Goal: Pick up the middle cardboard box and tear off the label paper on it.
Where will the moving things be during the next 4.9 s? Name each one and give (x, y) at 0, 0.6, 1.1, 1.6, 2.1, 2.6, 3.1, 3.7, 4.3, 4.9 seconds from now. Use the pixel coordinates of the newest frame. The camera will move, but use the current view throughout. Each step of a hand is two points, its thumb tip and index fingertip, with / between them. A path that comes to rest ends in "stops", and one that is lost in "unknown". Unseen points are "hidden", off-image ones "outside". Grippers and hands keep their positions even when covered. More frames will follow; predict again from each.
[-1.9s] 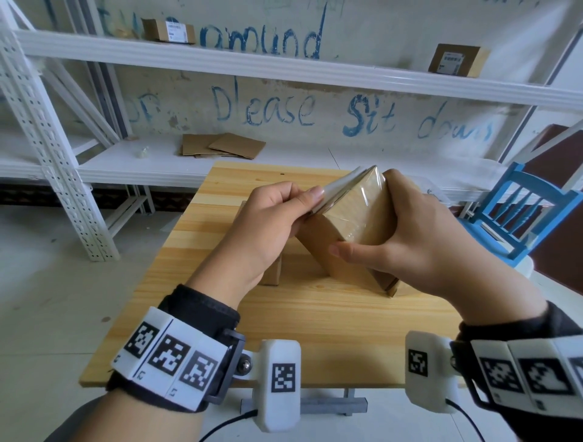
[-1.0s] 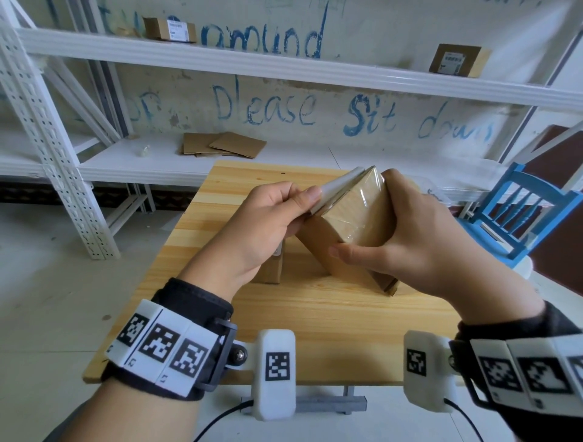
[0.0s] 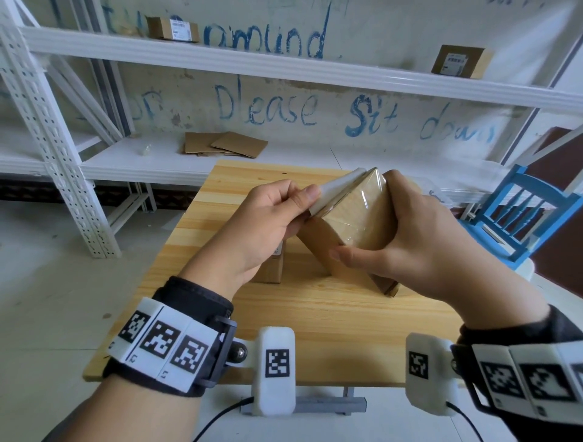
left hand: (316, 190)/(304, 211) (318, 189)/(304, 212) (317, 189)/(304, 211) (320, 190)/(313, 208) (319, 193)/(327, 209) (318, 192)/(316, 216) (320, 195)/(327, 216) (320, 193)/(314, 219) (318, 194)/(316, 220) (322, 190)/(316, 215)

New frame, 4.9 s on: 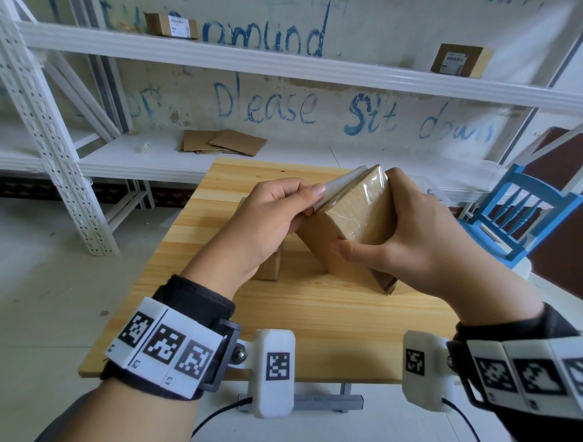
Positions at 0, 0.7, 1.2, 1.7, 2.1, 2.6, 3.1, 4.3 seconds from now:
left hand: (319, 187)/(313, 212) (323, 189)/(327, 200) (325, 189)/(323, 204) (324, 189)/(315, 205) (321, 191)/(318, 202) (318, 192)/(318, 203) (315, 193)/(317, 205) (328, 187)/(318, 198)

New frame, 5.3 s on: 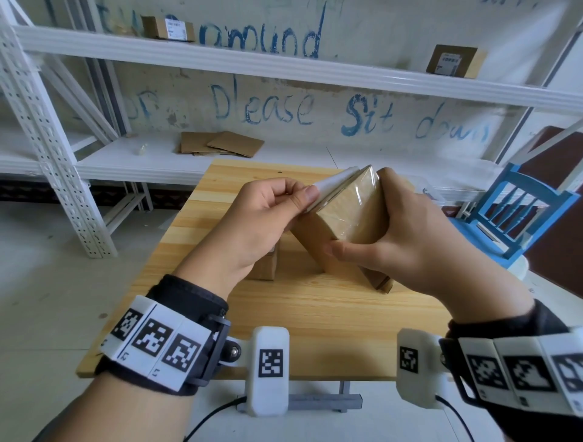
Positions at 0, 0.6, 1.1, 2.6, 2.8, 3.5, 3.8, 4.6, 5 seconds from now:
left hand: (313, 191)/(315, 204) (316, 190)/(316, 202) (310, 194)/(314, 204) (316, 192)/(305, 198) (316, 190)/(305, 201) (314, 192)/(311, 206) stops

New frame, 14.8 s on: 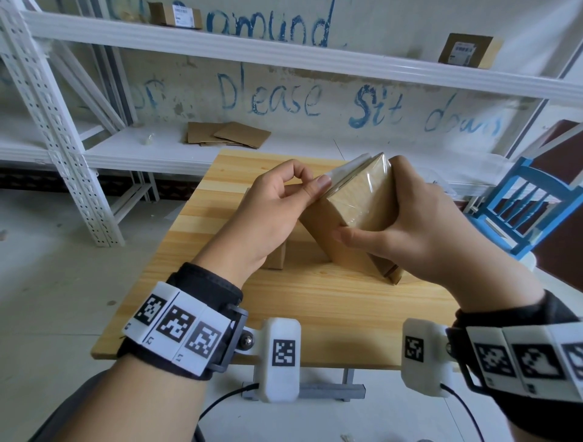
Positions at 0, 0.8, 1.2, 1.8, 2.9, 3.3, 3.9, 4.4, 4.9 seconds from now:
left hand: (331, 176)/(317, 189) (333, 174)/(326, 193) (326, 177)/(324, 193) (318, 180)/(320, 194) stops

